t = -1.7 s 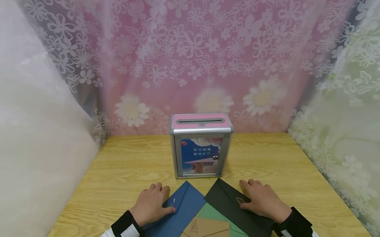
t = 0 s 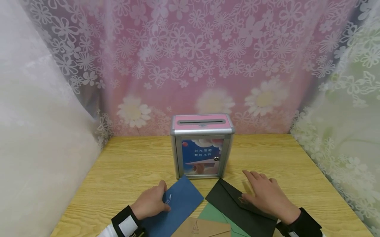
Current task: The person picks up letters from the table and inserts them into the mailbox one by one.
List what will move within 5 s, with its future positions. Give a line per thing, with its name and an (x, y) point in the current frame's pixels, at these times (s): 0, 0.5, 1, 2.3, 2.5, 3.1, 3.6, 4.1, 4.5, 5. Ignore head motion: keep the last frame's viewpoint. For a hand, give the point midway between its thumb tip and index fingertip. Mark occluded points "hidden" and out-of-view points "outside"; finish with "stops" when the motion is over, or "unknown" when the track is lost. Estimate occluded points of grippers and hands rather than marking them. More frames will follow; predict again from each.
blue envelope: (172, 210) (159, 201) (164, 168) (200, 114) (203, 97) (203, 92) (206, 106) (201, 113) (203, 117) hidden
left hand: (172, 201) (162, 186) (159, 162) (191, 113) (192, 101) (195, 92) (196, 106) (189, 97) (191, 112) (185, 118)
right hand: (245, 183) (243, 178) (237, 174) (218, 123) (221, 105) (220, 98) (227, 78) (214, 103) (214, 112) (218, 116)

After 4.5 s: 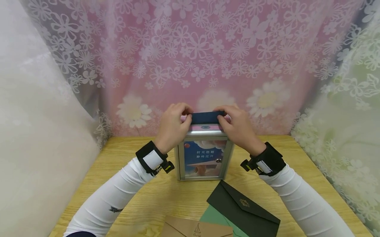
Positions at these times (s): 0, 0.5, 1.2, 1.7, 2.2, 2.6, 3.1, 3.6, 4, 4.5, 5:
tan kraft envelope: (198, 230) (198, 230) (198, 230) (198, 230) (192, 230) (189, 227) (187, 223) (192, 204) (201, 185) (214, 178) (216, 171)
left hand: (195, 114) (189, 119) (172, 170) (189, 219) (184, 217) (179, 219) (177, 212) (178, 197) (182, 184) (193, 179) (200, 176)
right hand: (218, 114) (222, 117) (249, 133) (253, 150) (252, 155) (252, 156) (253, 156) (253, 159) (243, 176) (226, 188) (226, 174)

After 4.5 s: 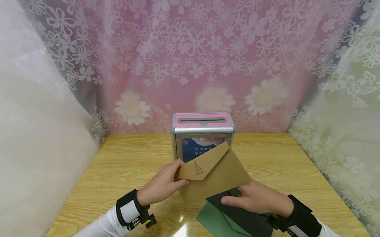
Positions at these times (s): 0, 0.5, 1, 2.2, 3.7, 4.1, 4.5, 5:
tan kraft envelope: (212, 175) (214, 168) (212, 152) (212, 86) (201, 106) (203, 111) (203, 116) hidden
left hand: (191, 176) (198, 173) (194, 166) (197, 107) (188, 92) (191, 104) (193, 114) (193, 118)
right hand: (224, 185) (224, 171) (225, 154) (230, 95) (218, 109) (220, 99) (218, 113) (220, 116)

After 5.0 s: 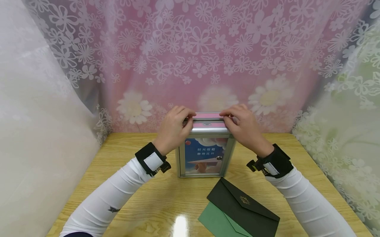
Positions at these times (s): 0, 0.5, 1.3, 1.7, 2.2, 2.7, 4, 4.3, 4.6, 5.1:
black envelope with gold emblem: (243, 209) (243, 209) (243, 209) (243, 211) (237, 210) (234, 212) (242, 184) (241, 166) (232, 150) (225, 145)
left hand: (196, 118) (202, 139) (238, 195) (237, 206) (233, 203) (232, 202) (225, 174) (220, 163) (215, 156) (216, 147)
right hand: (224, 116) (245, 124) (252, 155) (254, 161) (253, 161) (254, 162) (257, 162) (254, 162) (251, 159) (245, 152)

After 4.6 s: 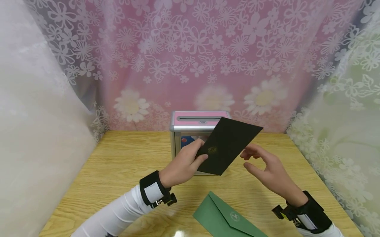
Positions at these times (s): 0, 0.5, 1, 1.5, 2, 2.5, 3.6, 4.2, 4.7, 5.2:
black envelope with gold emblem: (226, 147) (220, 142) (218, 114) (213, 87) (207, 89) (211, 104) (204, 115) hidden hidden hidden
left hand: (211, 153) (211, 145) (205, 123) (199, 99) (196, 99) (196, 114) (191, 114) (190, 118) (191, 130) (207, 163)
right hand: (245, 156) (239, 149) (235, 124) (231, 98) (225, 99) (232, 82) (217, 112) (222, 115) (240, 120) (247, 137)

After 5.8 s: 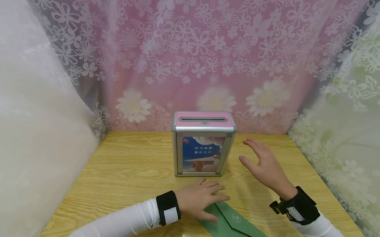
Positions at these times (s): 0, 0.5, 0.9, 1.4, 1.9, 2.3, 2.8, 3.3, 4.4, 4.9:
green envelope: (228, 223) (228, 223) (228, 226) (224, 224) (224, 213) (227, 195) (231, 160) (228, 149) (221, 99) (215, 86)
left hand: (226, 209) (224, 223) (221, 221) (215, 218) (220, 193) (214, 177) (207, 162) (209, 157) (203, 116) unknown
right hand: (245, 150) (244, 154) (244, 157) (246, 157) (251, 155) (251, 157) (246, 158) (236, 160) (235, 107) (230, 94)

